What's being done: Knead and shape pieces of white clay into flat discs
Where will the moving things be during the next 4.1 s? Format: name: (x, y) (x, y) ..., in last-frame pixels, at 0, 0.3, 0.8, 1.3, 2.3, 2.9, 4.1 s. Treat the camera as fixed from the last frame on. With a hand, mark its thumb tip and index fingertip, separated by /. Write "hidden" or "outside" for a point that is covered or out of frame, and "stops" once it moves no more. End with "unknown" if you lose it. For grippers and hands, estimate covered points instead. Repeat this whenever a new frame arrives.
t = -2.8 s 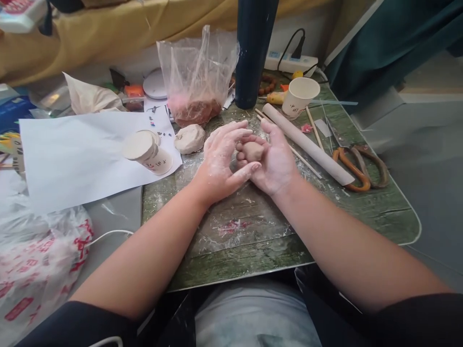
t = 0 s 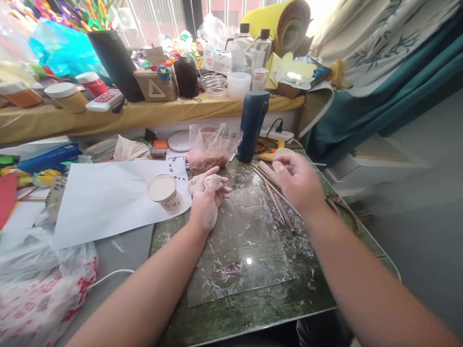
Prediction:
small kneaded ball of white clay: (213, 182) (217, 185) (220, 185) (227, 189) hidden hidden hidden
left hand: (218, 175)/(218, 170) (209, 174)/(225, 177) (212, 176)/(226, 177) (220, 180)/(234, 182) (220, 180)/(231, 183) (220, 180)/(227, 186) (239, 194)/(239, 183)
right hand: (273, 164)/(270, 165) (269, 166)/(279, 170) (273, 156)/(277, 165) (233, 186)/(233, 189) (225, 213)/(218, 192) (225, 220)/(213, 196) (240, 184)/(231, 186)

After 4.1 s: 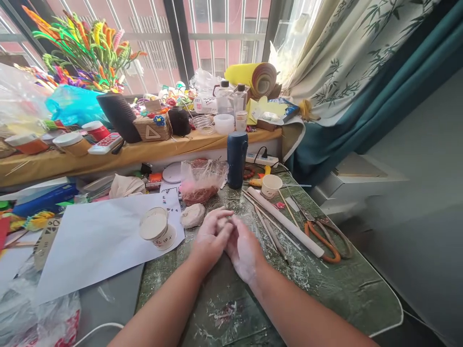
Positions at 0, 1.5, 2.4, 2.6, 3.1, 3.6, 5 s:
small kneaded ball of white clay: hidden (204, 223) (215, 250) (221, 238) (229, 231) (243, 236) (205, 227)
left hand: (231, 225)/(230, 215) (201, 212)/(212, 226) (194, 209)/(206, 210) (200, 209)/(210, 212) (239, 239)/(237, 222) (240, 242)/(233, 217) (198, 213)/(212, 232)
right hand: (232, 215)/(223, 218) (223, 219)/(219, 219) (216, 259)/(218, 259) (219, 242)/(221, 241) (233, 217)/(224, 226) (243, 211)/(239, 224) (236, 215)/(224, 224)

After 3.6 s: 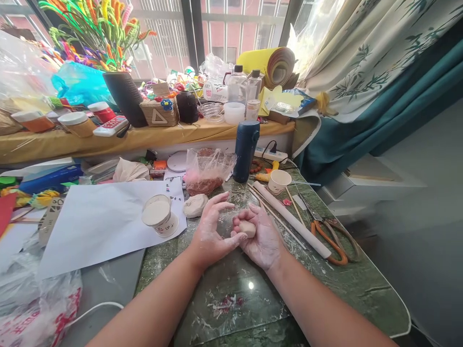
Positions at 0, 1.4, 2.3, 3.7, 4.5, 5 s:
small kneaded ball of white clay: (247, 229) (208, 217) hidden (247, 243) (253, 245) (257, 245)
left hand: (244, 235)/(237, 209) (201, 202)/(214, 223) (245, 240)/(249, 226) (230, 221)/(236, 218) (238, 229)/(229, 240) (222, 218)/(229, 216)
right hand: (248, 204)/(244, 217) (240, 208)/(227, 215) (246, 206)/(229, 214) (242, 207)/(246, 233) (238, 216)/(219, 214) (261, 201)/(257, 229)

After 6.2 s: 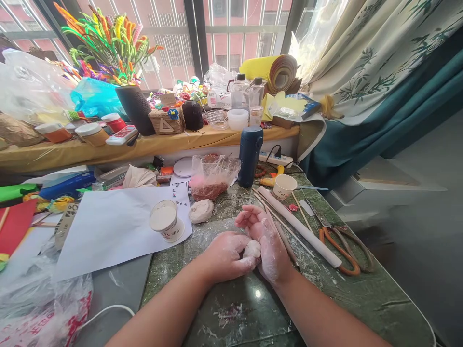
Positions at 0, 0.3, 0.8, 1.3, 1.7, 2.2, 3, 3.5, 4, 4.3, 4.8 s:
small kneaded ball of white clay: (252, 251) (243, 231) (243, 233) (242, 233) (256, 230) (245, 246) (243, 245) (241, 252) (224, 238) (215, 230) (233, 238)
left hand: (252, 260)/(246, 264) (247, 237)/(243, 246) (248, 249)/(254, 223) (249, 251)/(256, 223) (255, 265)/(261, 226) (243, 253)/(251, 229) (260, 264)/(255, 240) (259, 282)/(260, 251) (255, 252)/(252, 225) (210, 207)/(220, 230) (259, 251)/(259, 222)
right hand: (263, 218)/(246, 211) (258, 211)/(246, 207) (238, 224)/(234, 233) (245, 225)/(239, 244) (240, 228)/(249, 247) (225, 246)/(241, 260) (245, 218)/(249, 256) (233, 251)/(243, 256) (246, 218)/(223, 232) (241, 218)/(212, 241) (257, 210)/(244, 212)

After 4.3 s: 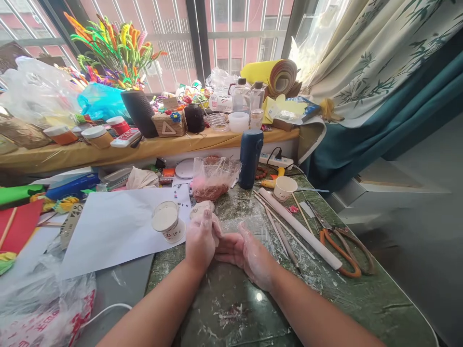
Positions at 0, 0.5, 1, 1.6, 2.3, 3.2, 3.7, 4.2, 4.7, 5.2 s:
small kneaded ball of white clay: (215, 231) (232, 239) (252, 247) (235, 234) (218, 222) (234, 235) (220, 224) (255, 249) (227, 224) (246, 224)
left hand: (210, 208)/(220, 231) (258, 252)/(259, 223) (242, 235)/(243, 213) (246, 238)/(249, 234) (215, 203)/(225, 208) (219, 209)/(237, 207) (224, 210)/(220, 210) (240, 227)/(243, 212) (230, 213)/(232, 211) unknown
right hand: (240, 219)/(212, 242) (257, 212)/(244, 213) (267, 211)/(246, 242) (260, 212)/(231, 217) (264, 208)/(236, 214) (229, 231)/(235, 229) (239, 218)/(242, 221) (250, 214)/(249, 241) (249, 214)/(234, 216) (244, 218)/(236, 220)

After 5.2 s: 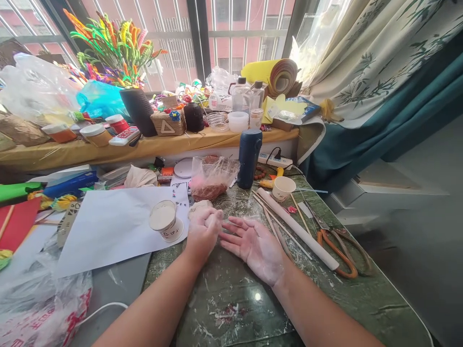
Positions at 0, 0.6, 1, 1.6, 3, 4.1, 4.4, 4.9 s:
small kneaded ball of white clay: (243, 224) (270, 225) (257, 224) (241, 224) (240, 232) (237, 238) (234, 241) (238, 234)
right hand: (242, 218)/(234, 220) (268, 202)/(272, 222) (251, 215)/(247, 203) (253, 210)/(246, 212) (237, 226)/(226, 237) (244, 216)/(231, 256) (239, 221)/(234, 257) (233, 233)/(244, 244)

